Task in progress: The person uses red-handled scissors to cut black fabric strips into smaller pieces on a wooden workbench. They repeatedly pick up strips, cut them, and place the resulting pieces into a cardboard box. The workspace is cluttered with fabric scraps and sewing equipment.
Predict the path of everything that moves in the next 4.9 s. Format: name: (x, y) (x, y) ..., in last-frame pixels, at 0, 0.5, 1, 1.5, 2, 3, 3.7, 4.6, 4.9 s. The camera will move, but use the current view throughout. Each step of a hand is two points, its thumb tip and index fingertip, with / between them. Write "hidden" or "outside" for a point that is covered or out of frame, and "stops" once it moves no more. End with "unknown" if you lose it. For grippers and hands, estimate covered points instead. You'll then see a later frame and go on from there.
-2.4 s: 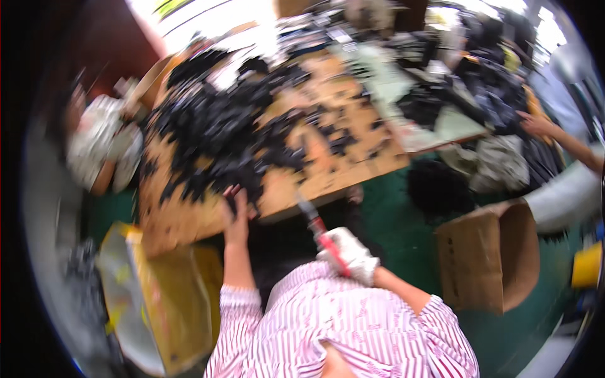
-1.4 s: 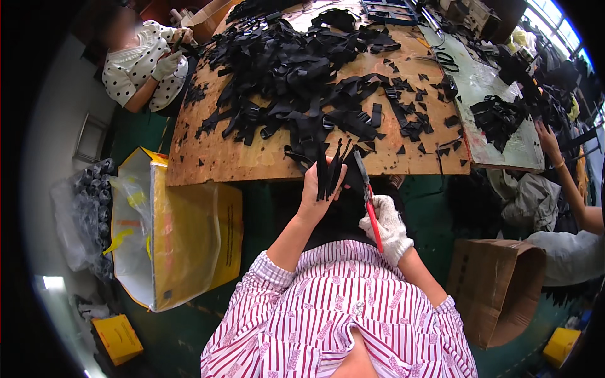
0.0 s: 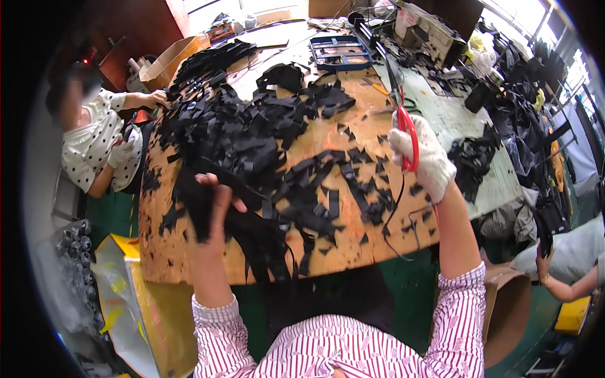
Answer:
red-handled scissors: (401, 113) (352, 60) (348, 61) (353, 65) stops
bundle of black straps: (227, 213) (252, 183) (257, 164) (218, 29) (354, 44) (479, 149) (473, 154) stops
black strap with buckle: hidden hidden hidden hidden hidden hidden (485, 178) (556, 162) (557, 158)
left hand: (221, 193)/(213, 181) (251, 151)/(256, 153) (237, 120)/(254, 126) outside outside (521, 95)/(521, 100) (498, 168)/(496, 170) (560, 168)/(560, 156) (564, 159)/(568, 151)
right hand: (394, 131)/(397, 128) (347, 70)/(362, 67) (345, 68)/(354, 64) (345, 57)/(341, 56) (382, 51)/(359, 42) (510, 229)/(497, 227) (503, 191)/(500, 184) (568, 155)/(563, 151) (565, 153)/(555, 144)

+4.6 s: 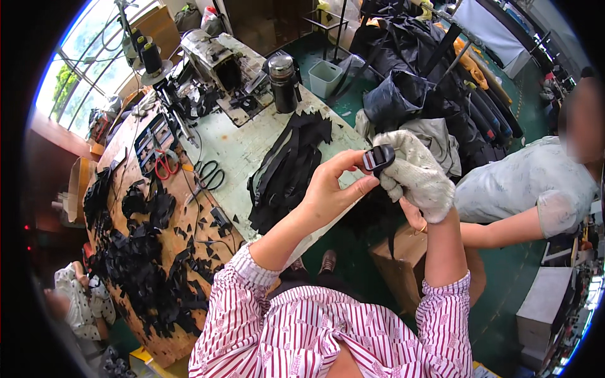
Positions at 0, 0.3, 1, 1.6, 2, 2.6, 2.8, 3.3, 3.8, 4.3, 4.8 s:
black strap with buckle: (380, 161) (376, 160) (357, 128) (289, 172) (289, 181) stops
black strap with buckle: hidden hidden hidden hidden hidden hidden hidden (370, 204) (381, 208) (409, 213) (413, 224)
left hand: (376, 184)/(377, 158) (374, 173)/(385, 148) (343, 70)/(367, 79) (282, 125)/(287, 131) (261, 128)/(254, 124) (371, 236)/(372, 235) (359, 222)/(359, 221) (365, 204)/(363, 200) (361, 205)/(359, 202) (357, 206)/(356, 202) (410, 215)/(418, 222)
right hand: (385, 159)/(381, 146) (376, 158)/(371, 133) (348, 163)/(340, 159) (320, 221)/(328, 202) (369, 195)/(378, 182) (405, 192)/(404, 193) (384, 214)/(389, 212) (374, 210)/(378, 205) (392, 210)/(391, 212) (427, 212)/(426, 210) (421, 230)/(421, 227)

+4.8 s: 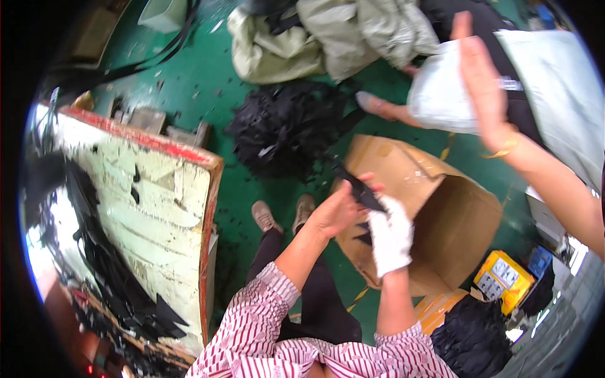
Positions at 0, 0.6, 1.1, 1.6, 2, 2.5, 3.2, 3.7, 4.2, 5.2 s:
red-handled scissors: (75, 294) (75, 294) (75, 294) (75, 294) (75, 294) (75, 294) (75, 294) (75, 294) (75, 294) (81, 325)
black strap with buckle: (359, 191) (349, 208) (412, 173) (473, 168) (484, 112) hidden hidden hidden hidden hidden
left hand: (347, 184)/(370, 181) (333, 161)/(342, 163) (414, 112)/(411, 80) (496, 114)/(477, 113) (321, 277)/(333, 269) (261, 316)/(265, 310) (247, 351)/(252, 347) (231, 371)/(232, 367) (205, 370)/(204, 367) (207, 377)/(206, 373)
right hand: (376, 211)/(377, 199) (404, 286)/(411, 277) (459, 277)/(473, 267) (482, 272)/(497, 258) (429, 293)/(440, 278) (365, 305)/(367, 286) (315, 339)/(315, 322) (249, 375)/(241, 362) (95, 317)/(91, 305) (81, 315)/(75, 307)

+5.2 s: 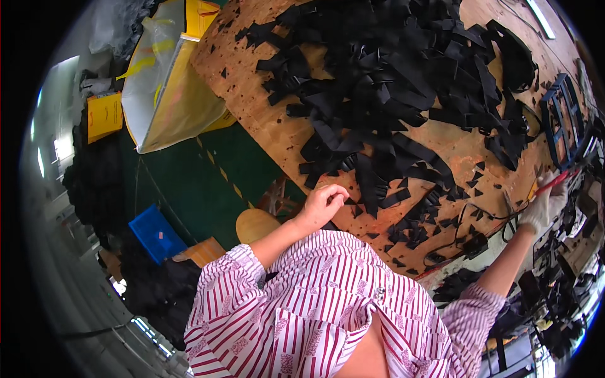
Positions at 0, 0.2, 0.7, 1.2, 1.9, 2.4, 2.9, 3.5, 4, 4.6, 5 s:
red-handled scissors: (556, 180) (528, 222) (447, 236) (428, 258) (387, 253) (379, 248) (380, 245) (384, 240) (399, 237) (404, 234) (403, 232)
black strap with buckle and fabric tab: (326, 142) (326, 142) (340, 127) (309, 174) (367, 256) (361, 258) (372, 273) (386, 272) (385, 279) (391, 240) (405, 237)
left hand: (343, 197)/(347, 194) (330, 174)/(334, 169) (345, 151)/(353, 133) (295, 155)/(303, 153) (364, 214)/(365, 207) (364, 216)/(365, 211) (372, 223)/(373, 222) (378, 227)/(376, 225) (375, 243)/(374, 238) (378, 199)/(381, 175) (355, 181)/(348, 167)
right hand: (551, 168)/(556, 169) (513, 219)/(522, 214) (421, 245)/(437, 238) (404, 268)/(420, 259) (368, 277)/(398, 249) (363, 271)/(392, 242) (364, 268)/(392, 238) (375, 256)/(389, 240) (384, 253)/(394, 241) (387, 248)/(396, 238) (386, 248)/(396, 237)

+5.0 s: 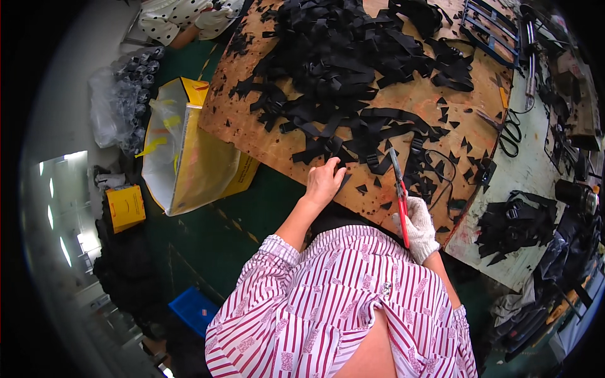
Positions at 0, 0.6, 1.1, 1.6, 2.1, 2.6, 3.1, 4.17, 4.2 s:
red-handled scissors: (401, 191) (392, 188) (395, 188) (390, 196) (390, 196) (389, 199) (389, 201) (394, 195) (397, 194)
black strap with triangular fabric tab: (331, 156) (331, 148) (341, 172) (352, 175) (367, 184) (370, 190) (370, 194) (373, 201) (374, 201)
left hand: (346, 169)/(336, 161) (341, 154)/(329, 146) (348, 165)/(345, 164) (353, 164)/(354, 160) (369, 169)/(371, 167) (371, 177)/(373, 175) (369, 179)/(371, 177) (376, 189)/(377, 188) (375, 187)/(377, 187)
right hand: (392, 216)/(401, 205) (385, 212)/(395, 199) (387, 213)/(397, 196) (390, 219)/(402, 193) (386, 219)/(397, 196) (385, 219)/(394, 206) stops

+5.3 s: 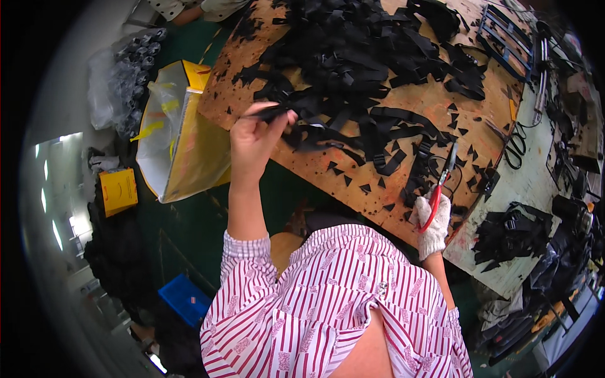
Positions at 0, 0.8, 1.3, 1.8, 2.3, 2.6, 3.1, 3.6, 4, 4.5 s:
red-handled scissors: (439, 187) (468, 173) (454, 165) (487, 159) (504, 167) hidden hidden hidden (488, 175) (485, 167)
black strap with triangular fabric tab: (288, 115) (205, 200) (220, 209) (297, 183) (328, 181) (340, 180) (337, 167) (334, 172) (336, 172) (291, 213)
long black strap: hidden hidden hidden hidden hidden (294, 150) (294, 150) (291, 155) (286, 173) (282, 215)
left hand: (275, 116)/(278, 112) (215, 198)/(219, 189) (226, 204)/(231, 196) (300, 179)/(303, 180) (348, 182)/(349, 181) (355, 172)/(356, 171) (350, 150)/(350, 142) (349, 161)/(349, 160) (342, 178)/(343, 178) (297, 213)/(299, 211)
right hand: (418, 197)/(430, 194) (452, 173)/(460, 171) (439, 165)/(449, 164) (475, 153)/(480, 154) (496, 154)/(501, 156) (495, 138)/(497, 146) (479, 122)/(482, 131) (472, 122)/(475, 131) (483, 143)/(483, 152) (471, 162)/(477, 167)

